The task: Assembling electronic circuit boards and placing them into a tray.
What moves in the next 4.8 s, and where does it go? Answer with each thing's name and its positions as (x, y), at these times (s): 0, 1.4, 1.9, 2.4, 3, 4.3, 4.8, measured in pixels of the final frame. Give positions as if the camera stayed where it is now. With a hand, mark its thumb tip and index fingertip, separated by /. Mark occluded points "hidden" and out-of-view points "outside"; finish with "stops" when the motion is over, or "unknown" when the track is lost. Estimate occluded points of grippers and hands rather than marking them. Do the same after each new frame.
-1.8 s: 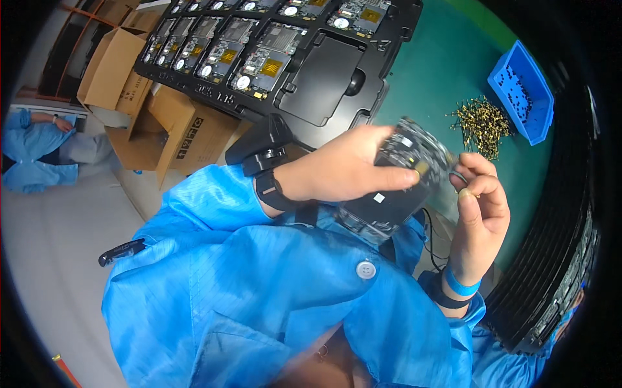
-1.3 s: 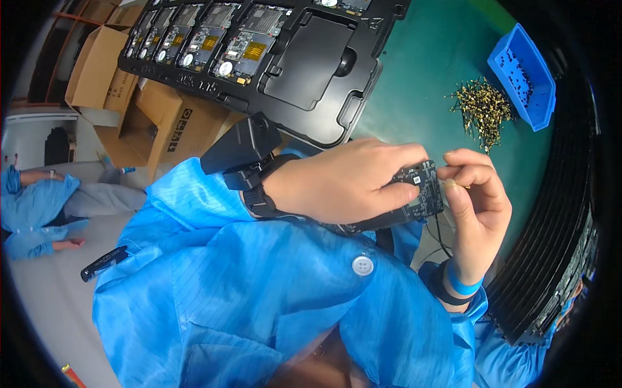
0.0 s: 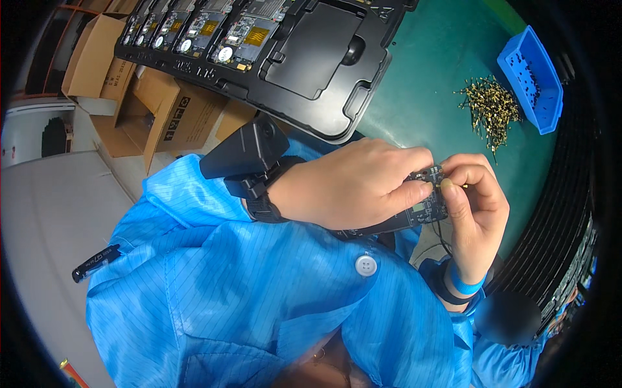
black circuit board: (395, 211) (396, 213) (396, 213) (396, 214) (412, 215) (428, 238) (427, 238)
short antenna cable with gold connector: (454, 181) hidden (452, 180) (452, 181) (454, 195) (440, 235) (438, 235)

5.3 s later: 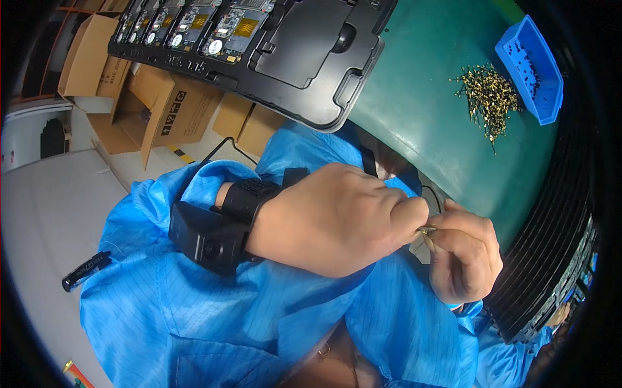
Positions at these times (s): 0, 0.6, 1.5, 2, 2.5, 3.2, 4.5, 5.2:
black circuit board: (420, 232) (421, 238) (421, 238) (419, 244) (417, 241) (417, 239) (399, 191) (414, 166)
short antenna cable with gold connector: (431, 229) (433, 232) (435, 237) (431, 243) (428, 241) (428, 238) hidden (463, 116)
left hand: (392, 232)/(387, 221) (391, 239)/(387, 228) (391, 238)/(389, 227) (387, 242)/(382, 235) (387, 235)/(382, 229) (390, 239)/(386, 226) (427, 166)/(411, 157) (400, 218)/(452, 113)

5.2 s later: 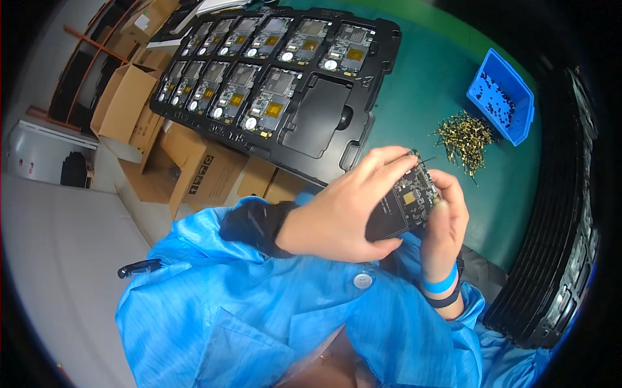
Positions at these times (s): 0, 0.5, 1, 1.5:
black circuit board: (395, 203) (367, 220) (374, 214) (360, 218)
short antenna cable with gold connector: (425, 160) (424, 175) (430, 195) (426, 213)
left hand: (391, 244)/(414, 160) (359, 195)/(388, 188) (407, 201)/(408, 185) (397, 215)/(399, 198)
right hand: (419, 202)/(427, 170) (408, 207)/(412, 186) (417, 210)/(430, 183) (448, 209)/(437, 196)

